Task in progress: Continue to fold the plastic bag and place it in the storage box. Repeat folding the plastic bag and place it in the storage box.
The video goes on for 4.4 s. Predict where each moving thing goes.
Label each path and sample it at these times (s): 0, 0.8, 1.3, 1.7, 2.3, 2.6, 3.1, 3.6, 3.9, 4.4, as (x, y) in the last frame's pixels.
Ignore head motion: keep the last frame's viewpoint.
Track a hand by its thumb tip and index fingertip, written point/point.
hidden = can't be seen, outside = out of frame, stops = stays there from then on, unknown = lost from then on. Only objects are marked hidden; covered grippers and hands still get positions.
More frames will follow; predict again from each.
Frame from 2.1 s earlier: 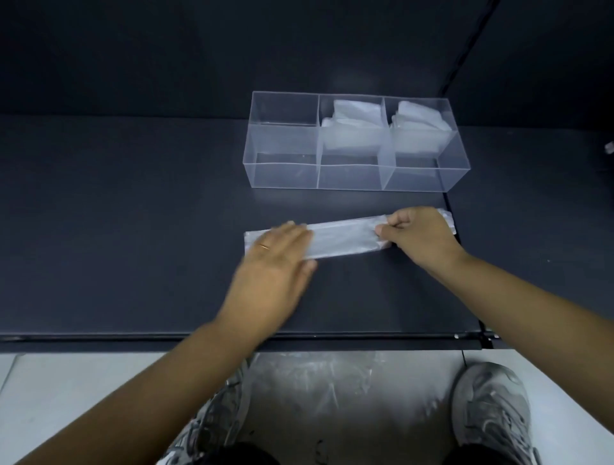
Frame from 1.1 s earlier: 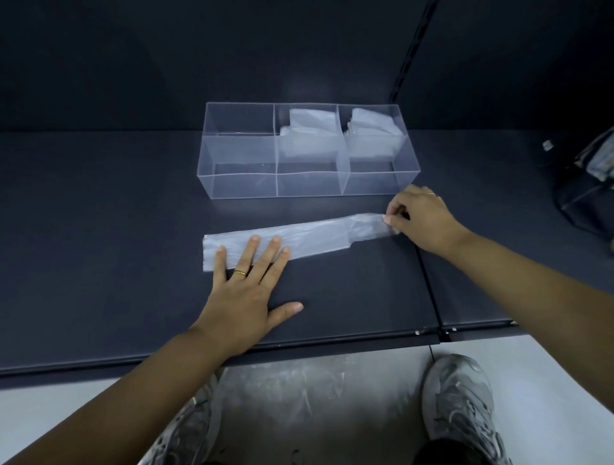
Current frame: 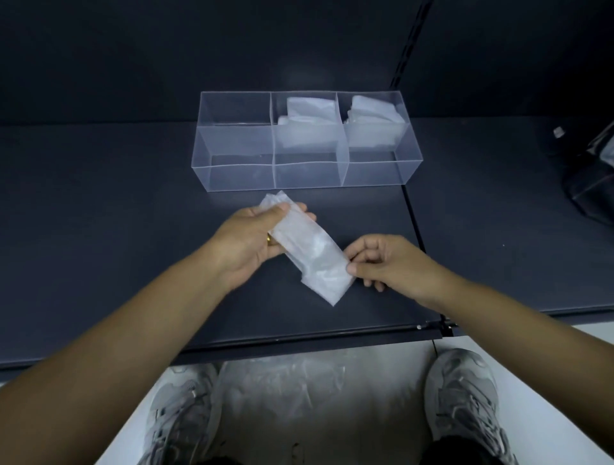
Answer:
translucent white plastic bag: (311, 249) (318, 245) (339, 255) (349, 258) (358, 268) (348, 267) (332, 258) (354, 128) (371, 108) (370, 104)
left hand: (289, 206)/(305, 211) (353, 328)/(342, 257) (340, 259)/(343, 282) (350, 254)/(337, 242) (350, 261)/(357, 241) (360, 285)/(332, 230) (356, 266)/(303, 212) (313, 163)/(314, 164) (308, 192)/(296, 144) (309, 199)/(296, 145)
right hand: (347, 270)/(343, 263) (357, 283)/(366, 284) (366, 289)/(349, 247) (355, 272)/(358, 273) (353, 271)/(361, 256) (355, 277)/(372, 268) (345, 258)/(349, 242) (367, 129)/(372, 137) (383, 110)/(394, 109) (349, 112)/(357, 138)

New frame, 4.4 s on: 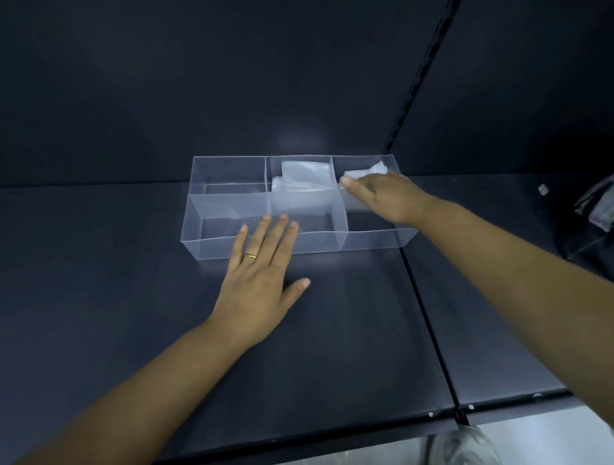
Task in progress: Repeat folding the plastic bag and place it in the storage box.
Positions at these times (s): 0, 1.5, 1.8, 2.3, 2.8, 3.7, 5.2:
translucent white plastic bag: hidden (374, 421) (350, 332) (336, 399) (359, 381) (285, 339) (263, 341)
left hand: (307, 274)/(293, 218) (269, 382)/(281, 341) (269, 296)/(275, 276) (271, 347)/(249, 311) (285, 364)/(293, 374) (236, 275)/(239, 292) (200, 416)/(214, 417)
right hand: (346, 179)/(353, 199) (386, 337)/(385, 322) (441, 275)/(449, 280) (360, 292)/(357, 255) (386, 269)/(372, 288) (386, 267)/(396, 275) (307, 392)/(319, 408)

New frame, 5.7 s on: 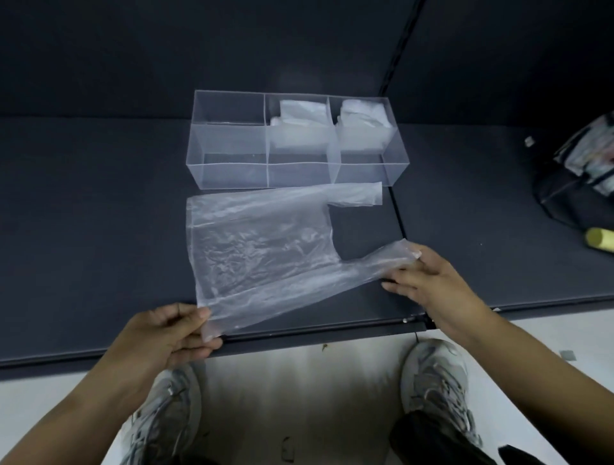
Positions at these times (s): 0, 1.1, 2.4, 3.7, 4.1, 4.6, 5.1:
translucent white plastic bag: (273, 254) (277, 264) (249, 252) (254, 253) (256, 251) (263, 244) (252, 244)
left hand: (209, 310)/(211, 315) (235, 269)/(225, 226) (167, 237)/(165, 249) (221, 285)/(192, 231) (250, 301)/(239, 267) (221, 272)/(228, 268) (158, 243)/(165, 247)
right hand: (394, 270)/(386, 252) (320, 262)/(331, 225) (352, 215)/(361, 227) (309, 244)/(310, 209) (310, 267)/(312, 273) (291, 256)/(292, 257) (295, 225)/(305, 237)

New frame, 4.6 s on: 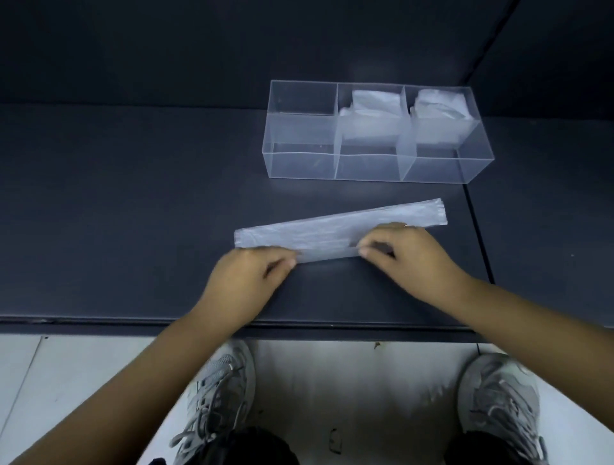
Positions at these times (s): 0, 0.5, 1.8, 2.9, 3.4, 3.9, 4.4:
translucent white plastic bag: (331, 235) (319, 235) (333, 229) (364, 255) (354, 263) (351, 245) (341, 242)
left hand: (290, 259)/(296, 255) (235, 226)/(240, 230) (306, 280)/(285, 237) (371, 242)/(387, 243) (313, 209)/(320, 205) (363, 270)/(341, 294) (321, 232)/(314, 221)
right hand: (359, 249)/(358, 251) (362, 218)/(371, 232) (421, 205)/(424, 200) (392, 284)/(385, 267) (388, 287)/(398, 280) (391, 276)/(375, 227) (356, 244)/(363, 238)

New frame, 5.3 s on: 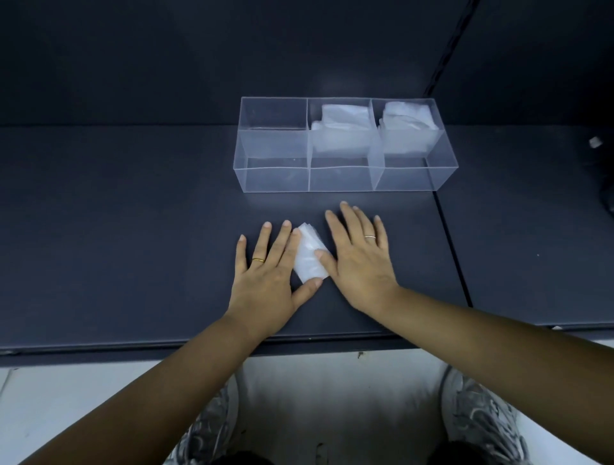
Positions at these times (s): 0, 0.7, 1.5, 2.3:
translucent white plastic bag: (309, 254) (309, 253) (322, 227) (410, 113)
left hand: (318, 277)/(293, 225) (320, 277)/(283, 217) (322, 226)/(320, 197) (347, 206)/(337, 158)
right hand: (319, 247)/(330, 210) (327, 245)/(329, 210) (329, 223)/(326, 191) (429, 103)/(435, 94)

